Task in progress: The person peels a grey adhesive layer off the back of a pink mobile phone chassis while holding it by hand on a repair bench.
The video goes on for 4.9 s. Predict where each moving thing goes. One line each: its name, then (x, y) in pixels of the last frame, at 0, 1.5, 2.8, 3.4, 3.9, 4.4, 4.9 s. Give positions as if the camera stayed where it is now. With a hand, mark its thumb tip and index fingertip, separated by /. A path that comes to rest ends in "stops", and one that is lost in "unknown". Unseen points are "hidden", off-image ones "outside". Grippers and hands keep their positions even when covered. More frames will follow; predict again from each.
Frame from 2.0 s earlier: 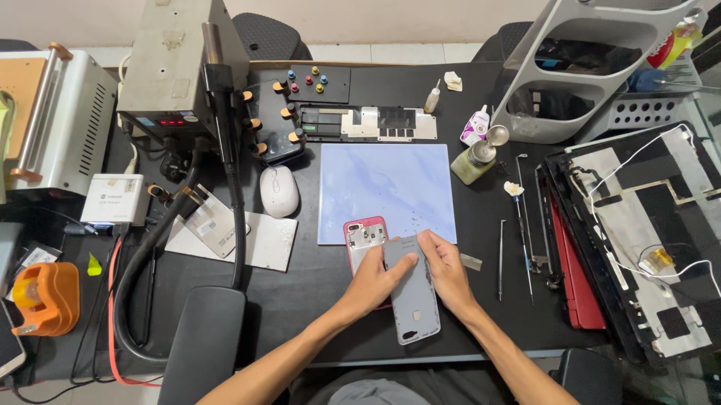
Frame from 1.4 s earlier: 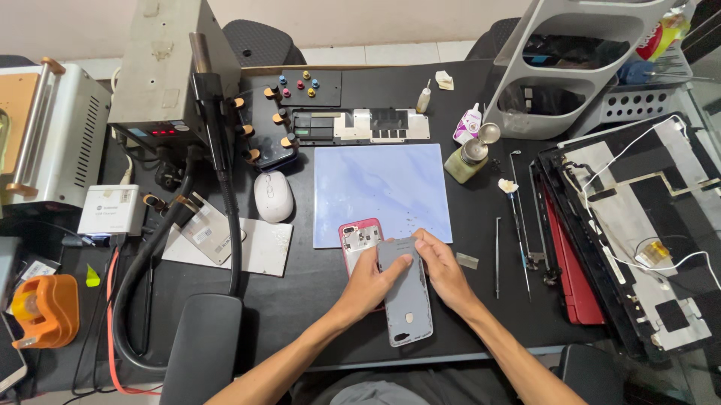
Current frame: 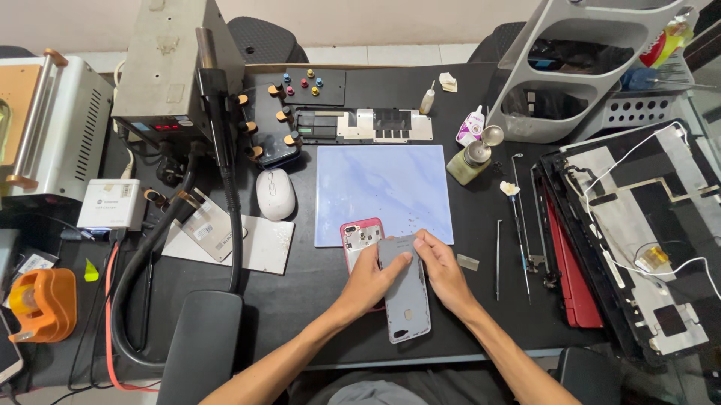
right hand: (417, 241)/(413, 256) (420, 239)/(408, 259) (417, 238)/(407, 241) (418, 236)/(412, 252) (416, 241)/(405, 244) (415, 240)/(404, 239) (420, 236)/(415, 253)

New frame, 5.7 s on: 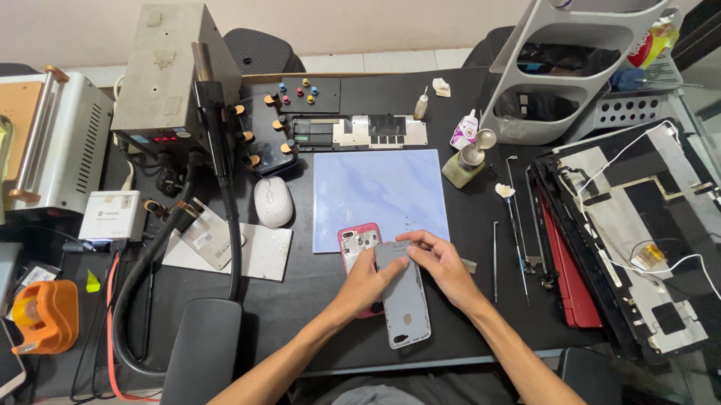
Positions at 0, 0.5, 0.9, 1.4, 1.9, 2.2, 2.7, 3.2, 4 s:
left hand: (405, 261)/(404, 256) (407, 266)/(409, 259) (407, 262)/(410, 257) (410, 272)/(411, 266) (404, 260)/(408, 258) (405, 259)/(408, 259) (409, 268)/(412, 266) (405, 266)/(407, 264) (404, 271)/(402, 273)
right hand: (411, 248)/(397, 243) (420, 236)/(415, 248) (424, 233)/(417, 242) (415, 241)/(416, 256) (430, 235)/(446, 237) (433, 227)/(430, 239) (418, 248)/(417, 257) (425, 246)/(411, 246) (426, 244)/(411, 249)

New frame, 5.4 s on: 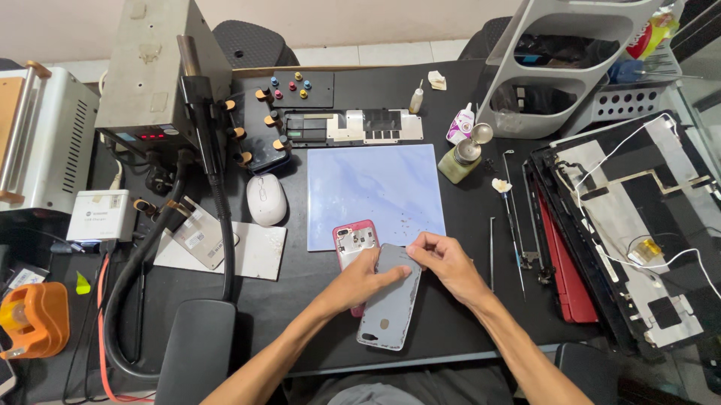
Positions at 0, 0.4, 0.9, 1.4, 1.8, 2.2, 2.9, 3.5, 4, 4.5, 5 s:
grey phone back cover: (391, 297) (393, 301) (393, 299) (387, 294) (390, 299) (394, 301) (389, 297) (390, 298) (390, 300) (387, 295) (392, 269)
left hand: (409, 269)/(410, 267) (420, 271)/(415, 271) (411, 270)/(409, 270) (404, 266)/(405, 263) (406, 272)/(402, 271) (416, 277)/(402, 282) (405, 273)/(403, 272) (409, 273)/(404, 277) (409, 281)/(400, 282) (408, 273)/(405, 271) (395, 252)/(403, 254)
right hand: (410, 250)/(414, 261) (417, 241)/(408, 259) (406, 249)/(417, 263) (419, 248)/(404, 250) (409, 250)/(411, 260) (406, 251)/(416, 260) (413, 252)/(405, 257) (414, 247)/(407, 251) (409, 256)/(404, 256) (411, 254)/(403, 253) (430, 234)/(416, 230)

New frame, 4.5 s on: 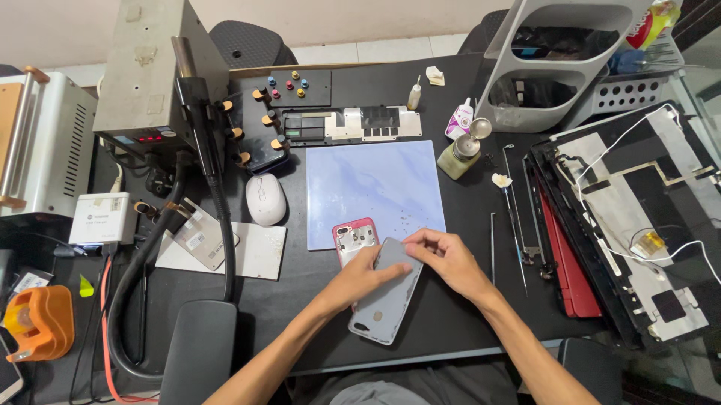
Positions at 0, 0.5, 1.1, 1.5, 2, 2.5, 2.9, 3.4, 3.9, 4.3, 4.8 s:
grey phone back cover: (386, 291) (391, 265) (401, 243) (403, 230) (371, 244) stops
left hand: (407, 269)/(404, 267) (394, 248)/(402, 250) (398, 247)/(406, 219) (393, 244)/(399, 242) (394, 245)/(400, 261) (398, 248)/(404, 269) (400, 251)/(406, 274) (393, 244)/(400, 264) (397, 247)/(404, 270) stops
right hand: (410, 250)/(402, 249) (429, 230)/(415, 226) (440, 222)/(423, 219) (441, 221)/(433, 221) (415, 238)/(404, 234) (420, 234)/(410, 238) (423, 231)/(406, 242) (417, 238)/(408, 237) (420, 232)/(409, 244) stops

